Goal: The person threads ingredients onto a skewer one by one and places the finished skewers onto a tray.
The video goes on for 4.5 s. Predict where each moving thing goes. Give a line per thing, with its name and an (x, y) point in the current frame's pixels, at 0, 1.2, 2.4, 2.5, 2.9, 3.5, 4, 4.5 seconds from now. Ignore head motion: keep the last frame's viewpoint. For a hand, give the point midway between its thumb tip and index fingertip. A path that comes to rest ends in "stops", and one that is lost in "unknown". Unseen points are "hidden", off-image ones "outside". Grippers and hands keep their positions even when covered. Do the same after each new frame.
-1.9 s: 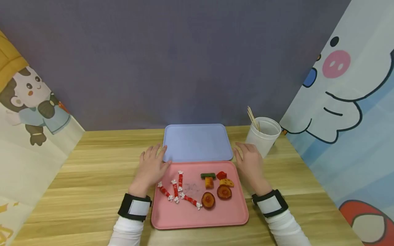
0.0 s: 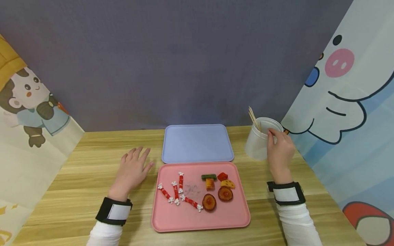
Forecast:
wooden skewer: hidden (276, 135) (227, 149) (227, 149) (207, 148) (207, 143) (210, 146) (210, 146)
left hand: (151, 156) (186, 142) (223, 157) (222, 157) (215, 147) (213, 146) stops
right hand: (273, 130) (297, 129) (237, 144) (236, 144) (240, 142) (235, 156) (232, 165) (233, 165)

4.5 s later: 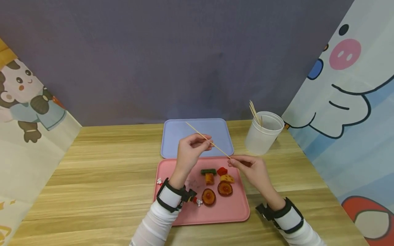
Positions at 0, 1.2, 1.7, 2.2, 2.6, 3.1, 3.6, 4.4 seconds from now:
wooden skewer: (210, 141) (224, 138) (232, 139) (237, 141) (238, 142) (237, 141) (237, 141) (232, 137)
round brown toy mushroom: (225, 189) (225, 189) (225, 189) (225, 189) (225, 189) (225, 189) (226, 188) (214, 171)
left hand: (213, 141) (209, 141) (212, 148) (226, 170) (229, 188) (227, 191) (227, 191) (218, 174)
right hand: (233, 161) (247, 155) (255, 155) (260, 156) (261, 156) (261, 156) (261, 156) (256, 152)

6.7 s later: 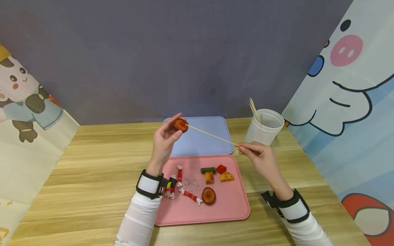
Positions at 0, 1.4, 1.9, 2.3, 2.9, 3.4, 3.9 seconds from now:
round brown toy mushroom: (181, 125) (184, 126) (189, 129) (197, 134) (210, 142) (218, 147) (219, 147)
left hand: (182, 123) (184, 125) (190, 129) (199, 135) (211, 142) (219, 147) (221, 147)
right hand: (243, 148) (244, 148) (242, 150) (239, 152) stops

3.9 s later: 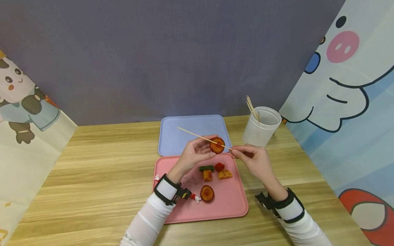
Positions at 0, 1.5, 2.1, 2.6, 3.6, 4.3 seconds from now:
wooden skewer: (206, 139) (233, 137) (233, 137) (232, 135) (218, 129) (213, 133)
round brown toy mushroom: (217, 145) (242, 143) (242, 143) (241, 142) (228, 136) (226, 139)
yellow toy cheese wedge: (225, 174) (225, 174) (227, 174) (226, 173) (196, 137) (178, 125)
left hand: (218, 146) (230, 177) (230, 179) (230, 179) (200, 140) (182, 125)
right hand: (235, 151) (258, 150) (258, 149) (258, 148) (245, 141) (243, 145)

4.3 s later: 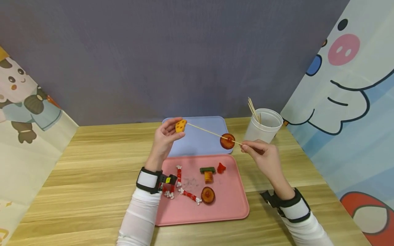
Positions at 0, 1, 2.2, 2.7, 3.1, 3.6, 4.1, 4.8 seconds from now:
wooden skewer: (214, 134) (212, 138) (212, 140) (211, 140) (209, 140) (208, 140) (207, 140) (211, 139)
round brown toy mushroom: (228, 141) (225, 143) (223, 145) (221, 146) (220, 147) (219, 147) (221, 149) (226, 147)
yellow toy cheese wedge: (180, 126) (180, 126) (191, 131) (199, 133) (205, 137) (209, 139) (212, 140) (216, 140)
left hand: (183, 126) (183, 127) (193, 131) (201, 135) (208, 139) (212, 141) stops
right hand: (245, 146) (243, 148) (241, 149) (239, 151) (237, 153) (236, 153) (235, 154) (239, 152)

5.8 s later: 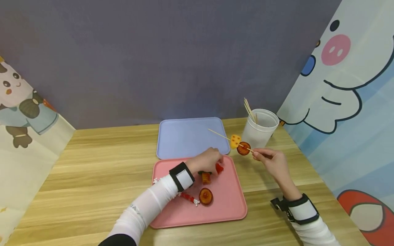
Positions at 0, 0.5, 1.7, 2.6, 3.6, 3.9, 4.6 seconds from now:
wooden skewer: (231, 141) (232, 140) (222, 134) (216, 133) (215, 136) stops
round brown toy mushroom: (244, 148) (245, 148) (235, 142) (232, 141) (232, 144) stops
yellow toy cheese wedge: (235, 141) (236, 140) (227, 135) (222, 134) (222, 138) stops
red toy pepper piece: (219, 168) (219, 168) (198, 144) (178, 128) (183, 123) stops
left hand: (222, 171) (220, 172) (203, 146) (182, 129) (182, 126) (183, 126) (184, 128)
right hand: (256, 152) (257, 152) (249, 145) (246, 144) (247, 147) stops

